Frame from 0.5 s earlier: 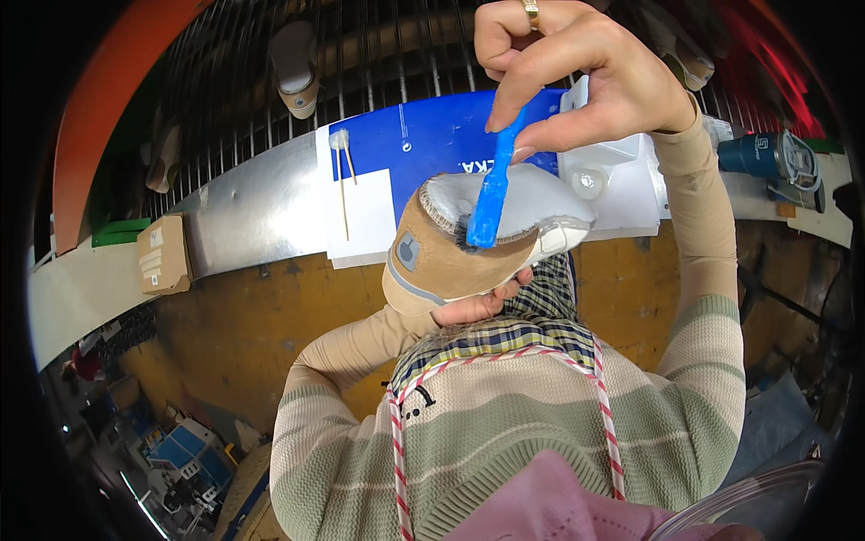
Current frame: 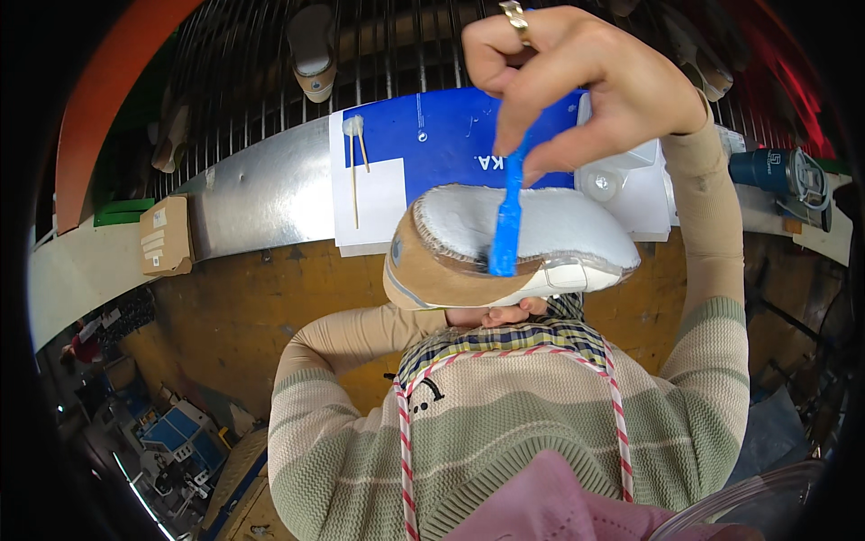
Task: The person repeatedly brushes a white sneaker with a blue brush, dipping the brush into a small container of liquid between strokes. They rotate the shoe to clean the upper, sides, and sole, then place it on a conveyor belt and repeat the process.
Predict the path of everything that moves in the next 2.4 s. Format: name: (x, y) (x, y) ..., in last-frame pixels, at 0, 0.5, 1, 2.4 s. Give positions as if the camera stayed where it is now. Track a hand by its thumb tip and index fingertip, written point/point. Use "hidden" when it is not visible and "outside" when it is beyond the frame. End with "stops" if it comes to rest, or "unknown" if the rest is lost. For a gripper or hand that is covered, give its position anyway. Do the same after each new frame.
tan and white sneaker: (503, 248) (454, 134) (470, 167) (479, 24)
blue toothbrush: (512, 196) (532, 213) (537, 120) (606, 64)
left hand: (502, 234)/(549, 254) (392, 128)/(465, 111) (409, 125)/(471, 88) (452, 26)/(483, 18)
right hand: (533, 180)/(509, 145) (538, 220)/(534, 195) (537, 134)/(546, 118) (609, 76)/(614, 75)

